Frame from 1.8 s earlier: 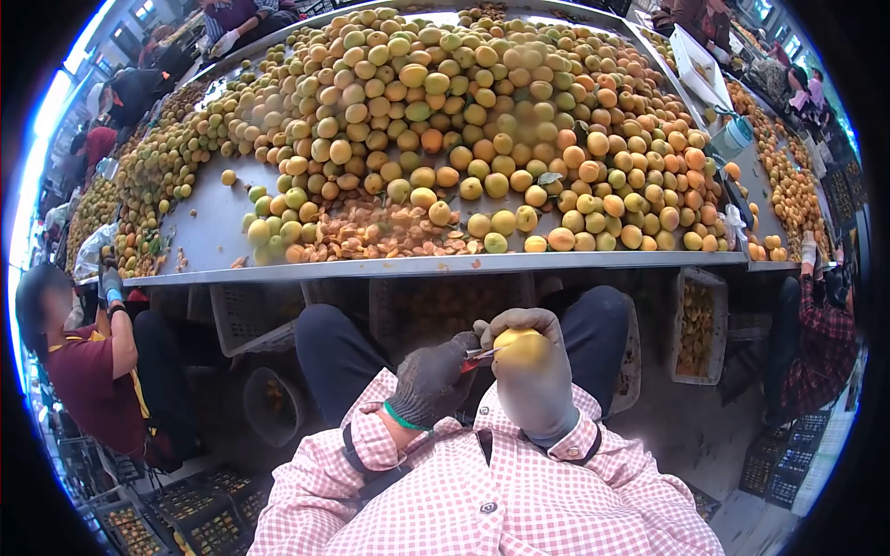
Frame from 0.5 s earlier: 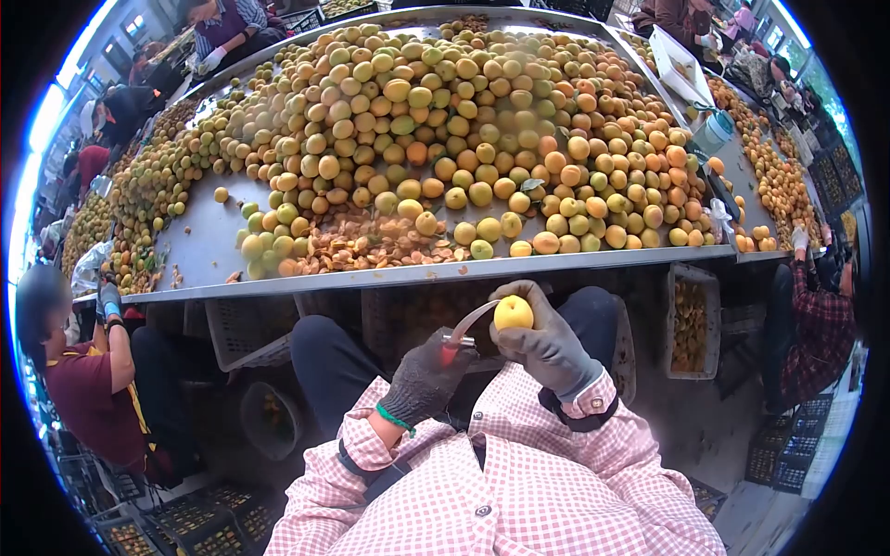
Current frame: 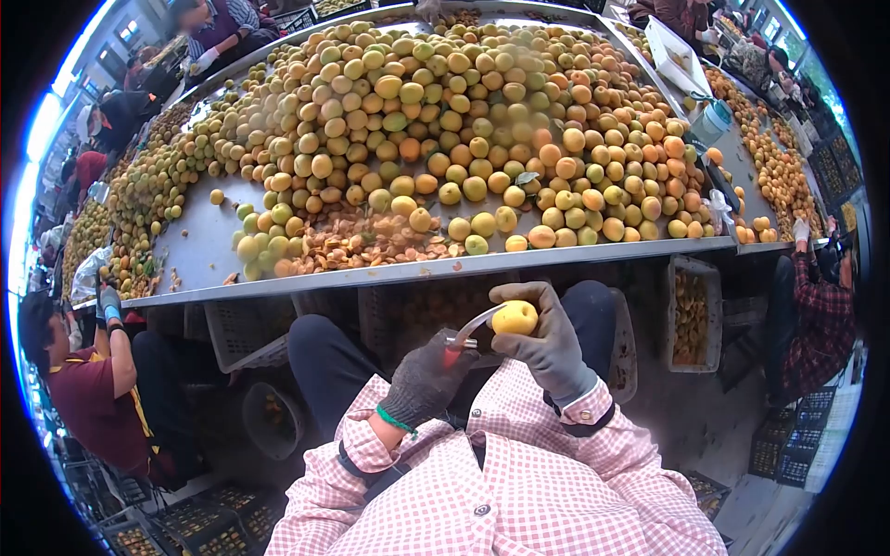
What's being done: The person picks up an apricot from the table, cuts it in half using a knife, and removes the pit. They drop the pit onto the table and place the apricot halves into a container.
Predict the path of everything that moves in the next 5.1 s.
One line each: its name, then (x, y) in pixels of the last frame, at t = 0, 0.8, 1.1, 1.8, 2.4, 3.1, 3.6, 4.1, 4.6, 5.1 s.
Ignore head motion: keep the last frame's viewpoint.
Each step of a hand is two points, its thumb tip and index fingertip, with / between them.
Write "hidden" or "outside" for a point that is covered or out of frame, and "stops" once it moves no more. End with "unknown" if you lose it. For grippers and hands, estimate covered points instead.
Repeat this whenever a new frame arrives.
red-handled curved knife: (460, 341) (465, 361) (466, 350) (469, 325) (455, 323) (463, 326) (475, 342) (467, 319) (447, 331) (441, 322)
yellow-orange apricot: (515, 318) (515, 337) (513, 337) (502, 301) (488, 290) (489, 334) (483, 348) (480, 342) stops
right hand: (492, 343)/(508, 291) (491, 367)/(497, 327) (494, 370)/(499, 324) (512, 306)/(495, 271) (505, 290)/(475, 271) (494, 309)/(472, 312) (471, 334)/(476, 313) (465, 337)/(472, 315) (506, 314)/(491, 321) (481, 319)/(481, 313)

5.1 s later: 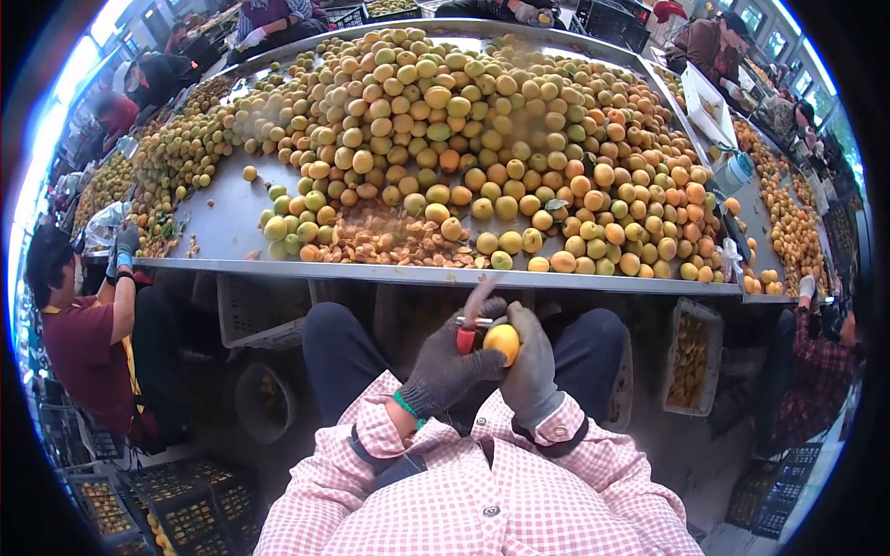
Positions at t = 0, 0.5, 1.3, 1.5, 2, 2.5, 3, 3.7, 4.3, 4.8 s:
red-handled curved knife: (469, 324) (505, 342) (462, 284) (472, 294) (455, 292) (443, 284) (429, 285) (421, 284) (442, 306) (438, 297)
yellow-orange apricot: (501, 343) (508, 358) (470, 320) (483, 338) (484, 403) (493, 380) stops
left hand: (503, 354)/(493, 301) (529, 383)/(524, 313) (470, 305)/(493, 296) (481, 344)/(491, 296) (478, 318)/(492, 316) (462, 282)/(482, 264) (445, 283)/(472, 275) (438, 282)/(462, 287) (477, 306)/(484, 312) (465, 290)/(484, 295)
right hand: (505, 326)/(506, 321) (500, 348)/(508, 337) (493, 332)/(506, 290) (475, 347)/(487, 296) (480, 376)/(458, 377) (492, 351)/(477, 356) (473, 373)/(474, 360) (470, 382)/(472, 360) (472, 380)/(487, 354) (466, 385)/(481, 355)

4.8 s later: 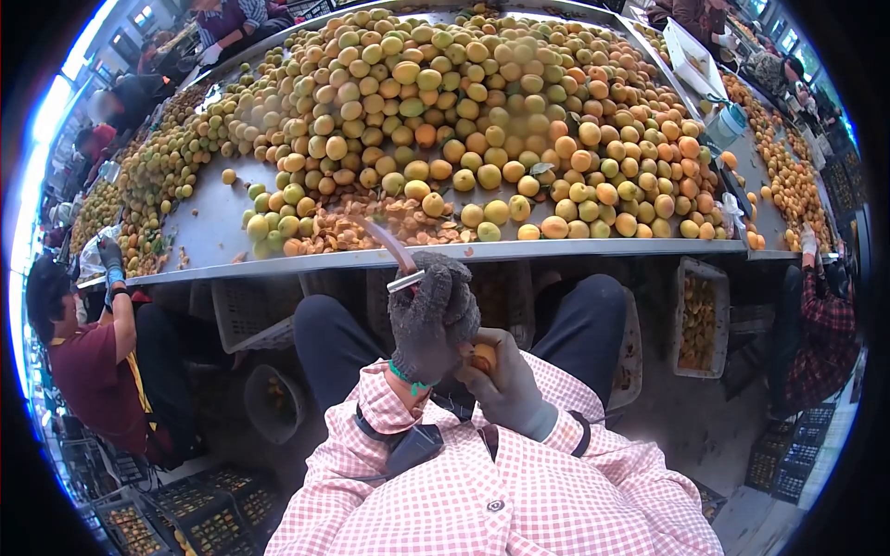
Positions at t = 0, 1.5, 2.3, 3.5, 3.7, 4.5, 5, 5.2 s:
red-handled curved knife: (410, 278) (358, 292) (360, 299) (447, 302) (447, 313) (482, 332) (487, 389) (489, 375)
yellow-orange apricot: (483, 357) (482, 329) hidden hidden hidden hidden hidden hidden
yellow-green apricot: (488, 177) (488, 177) (488, 177) (471, 295) (499, 293) (504, 331) (505, 364) (517, 354)
left hand: (438, 268)/(461, 271) (352, 264)/(361, 281) (366, 286)/(377, 292) (461, 319)/(449, 294) (467, 338)/(469, 325) (475, 349)/(474, 321) (484, 406)/(494, 377) (499, 397)/(504, 359)
right hand: (456, 369)/(469, 336) (488, 294)/(465, 305) (432, 204)/(428, 181) (444, 295)/(445, 281) (482, 302)/(483, 273) (476, 349)/(487, 315) (484, 391)/(486, 350) (496, 381)/(497, 340)

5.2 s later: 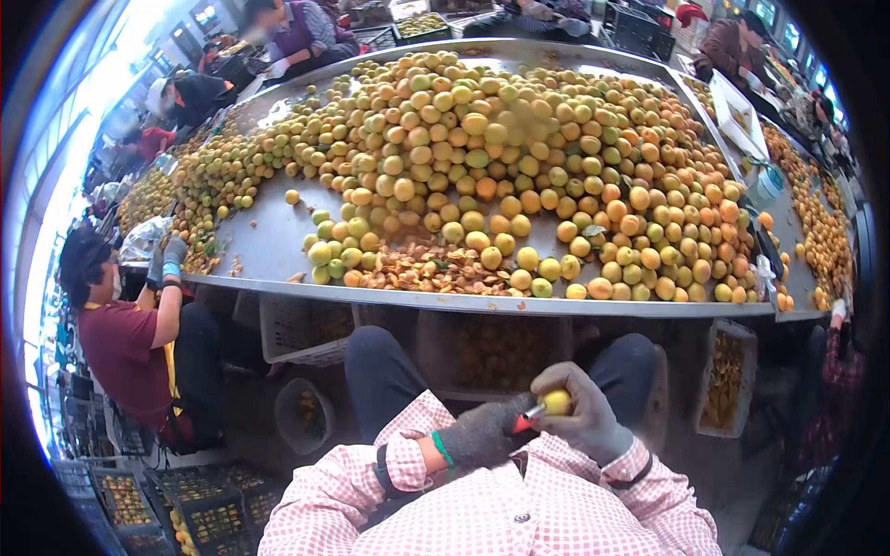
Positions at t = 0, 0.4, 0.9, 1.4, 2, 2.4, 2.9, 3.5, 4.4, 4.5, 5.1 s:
red-handled curved knife: (527, 418) (518, 395) (530, 417) (518, 401) (510, 389) (510, 406) (517, 399) (516, 393) (514, 384) (516, 387) (512, 400)
yellow-green apricot: (556, 403) (558, 397) (556, 407) (542, 391) (578, 373) (565, 387) (561, 388) (541, 405) (569, 367) (565, 369) (551, 388)
left hand: (533, 438)/(542, 406) (536, 411)/(530, 383) (538, 430)/(547, 400) (530, 410)/(527, 384) (522, 406)/(524, 372) (508, 417)/(519, 388) (518, 404)/(526, 381) (533, 408)/(533, 389) (523, 399)/(525, 383) (521, 401)/(523, 382) (515, 404)/(524, 382)
right hand: (534, 425)/(540, 389) (538, 422)/(540, 386) (542, 417)/(545, 388) (524, 410)/(530, 378) (558, 387)/(570, 349) (538, 410)/(563, 369) (532, 413)/(554, 361) (510, 418)/(528, 388) (546, 388)/(555, 344) (539, 392)/(553, 345) (520, 408)/(541, 371)

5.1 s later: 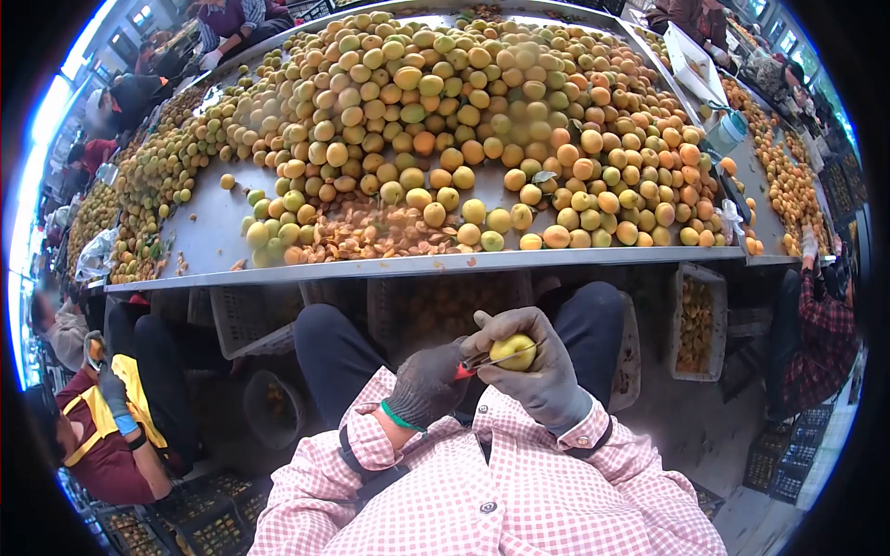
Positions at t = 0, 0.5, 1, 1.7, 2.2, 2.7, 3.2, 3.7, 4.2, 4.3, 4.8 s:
red-handled curved knife: (473, 367) (483, 348) (480, 344) (482, 334) (442, 321) (482, 343) (501, 355) (475, 358) (504, 394) (501, 397) (454, 320)
yellow-green apricot: (513, 352) (515, 331) (522, 327) (512, 313) (516, 330) (499, 356) (505, 341) (502, 352) (510, 361) (510, 363) (492, 345)
left hand: (477, 371)/(483, 346) (497, 368)/(491, 347) (492, 368)/(486, 344) (490, 354)/(481, 325) (475, 347)/(469, 322) (507, 385)/(491, 307) (522, 377)/(503, 299) (513, 371)/(503, 314) (523, 395)/(524, 317) (528, 394)/(530, 324) (493, 324)/(508, 307)
right hand: (480, 378)/(498, 334) (519, 353)/(496, 303) (513, 355)/(494, 302) (546, 308)/(493, 289) (539, 313)/(512, 299) (501, 338)/(483, 328) (499, 324)/(501, 318) (536, 328)/(519, 329) (480, 374)/(501, 331) (475, 363)/(505, 325) (498, 322)/(507, 325)

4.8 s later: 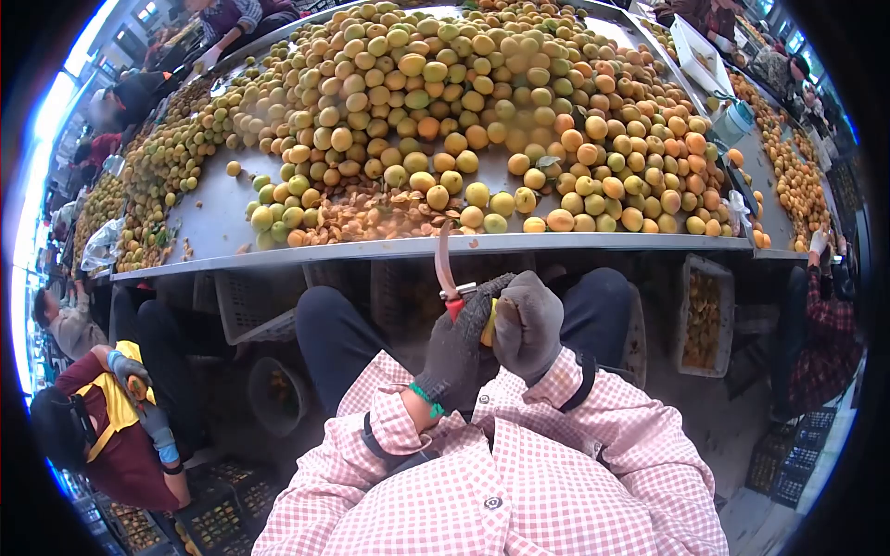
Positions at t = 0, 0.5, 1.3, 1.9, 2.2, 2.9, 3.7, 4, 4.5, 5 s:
red-handled curved knife: (452, 296) (459, 282) (517, 335) (492, 304) (469, 277) (491, 309) (436, 257) (412, 254) (456, 258) (399, 233)
yellow-green apricot: (491, 322) (504, 309) (506, 319) (523, 313) (498, 316) (520, 327) (518, 301) (501, 290) (486, 330) (478, 328)
left hand: (491, 300)/(508, 284) (489, 301)/(498, 285) (523, 352)/(528, 273) (533, 316)/(534, 279) (498, 292)/(510, 287) (526, 327)/(526, 288) (487, 313)/(484, 271) (442, 296)/(445, 266) (460, 276)/(432, 225) (433, 252)/(450, 241)
right hand: (497, 298)/(506, 302) (494, 329)/(498, 284) (480, 335)/(482, 308) (542, 287)/(523, 302) (510, 295)/(504, 305) (546, 295)/(522, 306) (535, 267)/(501, 279) (519, 270)/(494, 275) (479, 310)/(469, 301) (474, 302)/(450, 305)

